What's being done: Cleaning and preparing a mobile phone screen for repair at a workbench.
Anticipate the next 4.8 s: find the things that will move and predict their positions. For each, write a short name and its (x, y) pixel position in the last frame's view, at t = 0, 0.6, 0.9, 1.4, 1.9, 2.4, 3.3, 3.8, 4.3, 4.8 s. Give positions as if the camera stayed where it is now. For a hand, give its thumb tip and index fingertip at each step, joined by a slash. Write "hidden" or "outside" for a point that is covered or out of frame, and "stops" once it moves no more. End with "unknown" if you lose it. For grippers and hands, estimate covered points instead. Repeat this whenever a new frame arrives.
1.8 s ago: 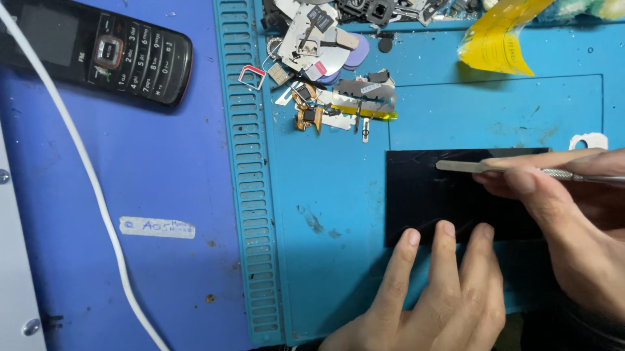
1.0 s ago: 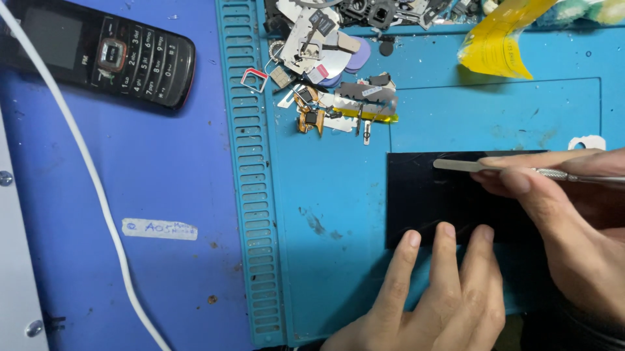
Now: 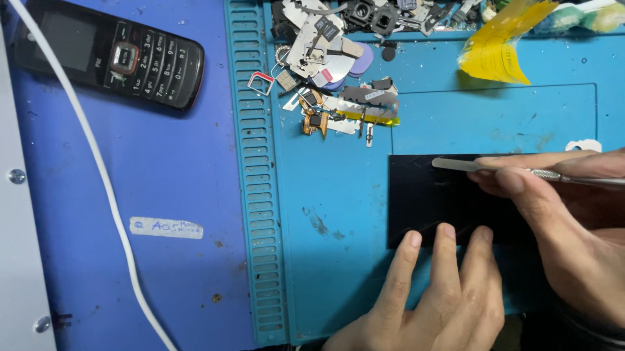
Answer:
metal scraper with flat rounded blade: (537, 174) (540, 178) (540, 175) (567, 176) (558, 174) (553, 176) (543, 178) (540, 175) (537, 175) (530, 179)
left hand: (488, 277)/(487, 251) (491, 279)/(488, 254) (489, 273)/(488, 253) (481, 267)/(489, 252) (479, 267)/(487, 249) (482, 271)/(486, 253) (479, 267)/(484, 247) (481, 267)/(481, 249) (480, 271)/(482, 253) (484, 280)/(484, 255)
right hand: (518, 182)/(498, 172) (516, 180)/(507, 177) (512, 183)/(520, 166) (541, 171)/(525, 171) (535, 172)/(538, 166) (527, 174)/(519, 172) (510, 180)/(503, 174) (510, 188)/(504, 179) (513, 196)/(498, 181) (507, 183)/(502, 177)

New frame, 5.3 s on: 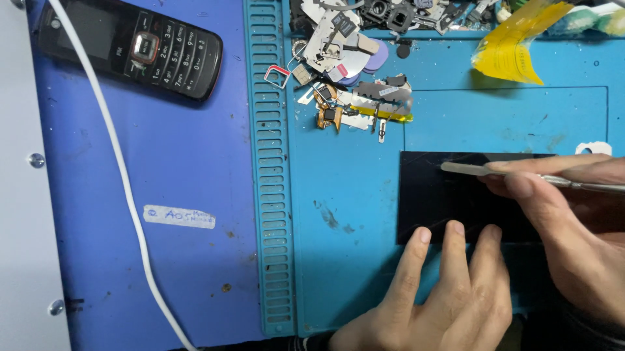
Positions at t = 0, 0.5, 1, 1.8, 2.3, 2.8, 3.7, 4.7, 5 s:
metal scraper with flat rounded blade: (545, 179) (544, 180) (541, 180) (539, 178) (540, 179) (533, 179) (533, 185) (522, 189) (519, 189)
right hand: (518, 182)/(509, 177) (521, 184)/(518, 172) (516, 183)/(504, 179) (509, 181)/(504, 177) (510, 179)/(512, 177) (506, 179)/(498, 183) (506, 181)/(501, 183) (494, 188)/(485, 180) (489, 193)/(486, 187)

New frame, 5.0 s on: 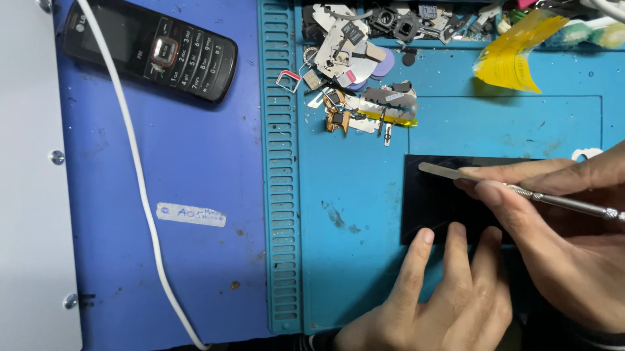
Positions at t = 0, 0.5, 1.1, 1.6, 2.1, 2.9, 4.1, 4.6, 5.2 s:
metal scraper with flat rounded blade: (520, 191) (521, 194) (517, 197) (517, 200) (507, 206) (508, 208) (504, 207) (500, 206) (510, 204)
left hand: (490, 271)/(492, 257) (490, 271)/(492, 258) (488, 270)/(493, 259) (489, 272)/(494, 259) (494, 282)/(493, 261) stops
right hand: (492, 195)/(489, 189) (491, 197)/(485, 190) (487, 195)/(497, 193) (485, 196)/(507, 202) (480, 207)/(465, 197) (483, 206)/(468, 195) (480, 202)/(465, 195) (477, 208)/(462, 191) (481, 203)/(468, 195)

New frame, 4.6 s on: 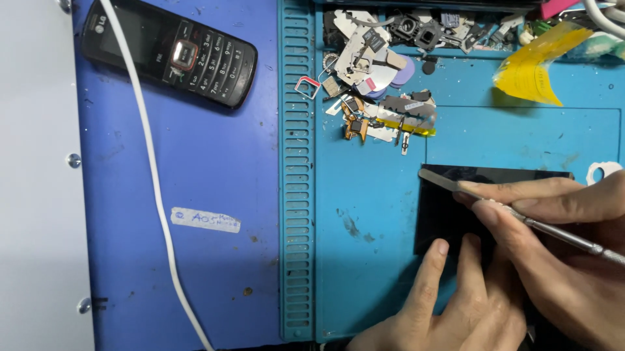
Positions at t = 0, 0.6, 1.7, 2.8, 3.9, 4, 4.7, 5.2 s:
metal scraper with flat rounded blade: (518, 215) (529, 214) (578, 244) (574, 241) (536, 242) (537, 247) (539, 242) (533, 243)
black phone screen panel: (493, 213) (493, 215) (491, 230) (506, 220) (493, 212) stops
left hand: (513, 294)/(516, 269) (509, 292)/(512, 268) (513, 336)/(517, 303) (496, 305)/(505, 278) (472, 284)/(478, 263) (471, 282)/(478, 265) (475, 281)/(478, 263) (476, 281)/(478, 263)
right hand: (493, 216)/(479, 198) (499, 211)/(485, 203) (563, 239)/(554, 222) (545, 233)/(542, 221) (509, 231)/(505, 220) (511, 237)/(513, 223) (509, 234)/(509, 220) (508, 229)/(512, 220)

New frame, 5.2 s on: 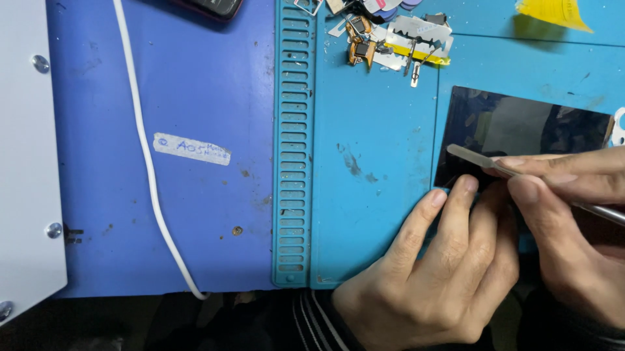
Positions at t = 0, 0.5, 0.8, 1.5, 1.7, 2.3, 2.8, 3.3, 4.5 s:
metal scraper with flat rounded blade: (555, 195) (549, 191) (552, 193) (547, 192) (561, 197) (557, 197) (556, 199) (607, 177) (588, 183)
left hand: (494, 228)/(498, 209) (497, 234)/(500, 209) (495, 232)/(500, 209) (500, 235)/(501, 212) (496, 232)/(502, 213) (498, 243)/(497, 218) (499, 240)/(497, 217) (499, 240)/(502, 221) (500, 236)/(506, 216)
right hand: (526, 182)/(532, 170) (522, 180)/(527, 176) (518, 179)/(518, 174) (519, 185)/(541, 172) (541, 181)/(538, 179) (522, 182)/(543, 179) (530, 182)/(535, 181) (614, 176)/(573, 164) (554, 172)/(562, 169)

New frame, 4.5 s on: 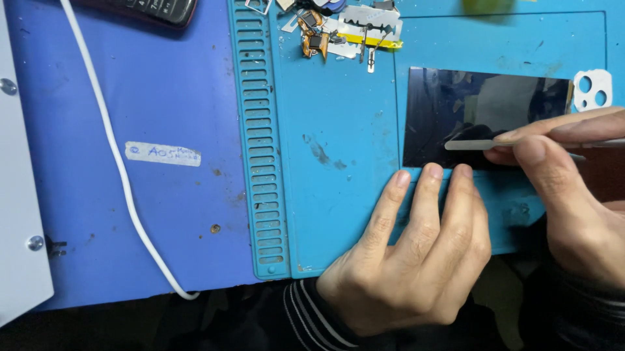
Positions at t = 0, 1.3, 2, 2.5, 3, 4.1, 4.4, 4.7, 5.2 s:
metal scraper with flat rounded blade: (556, 145) (551, 144) (529, 152) (530, 154) (528, 155) (529, 155) (526, 157) stops
right hand: (522, 138)/(530, 135) (524, 139)/(528, 133) (495, 156)/(500, 154) (497, 149)/(506, 150) (493, 151)/(498, 151) (499, 152)/(504, 153) (493, 156)/(522, 139) (491, 150)/(517, 145) (494, 152)/(525, 142)

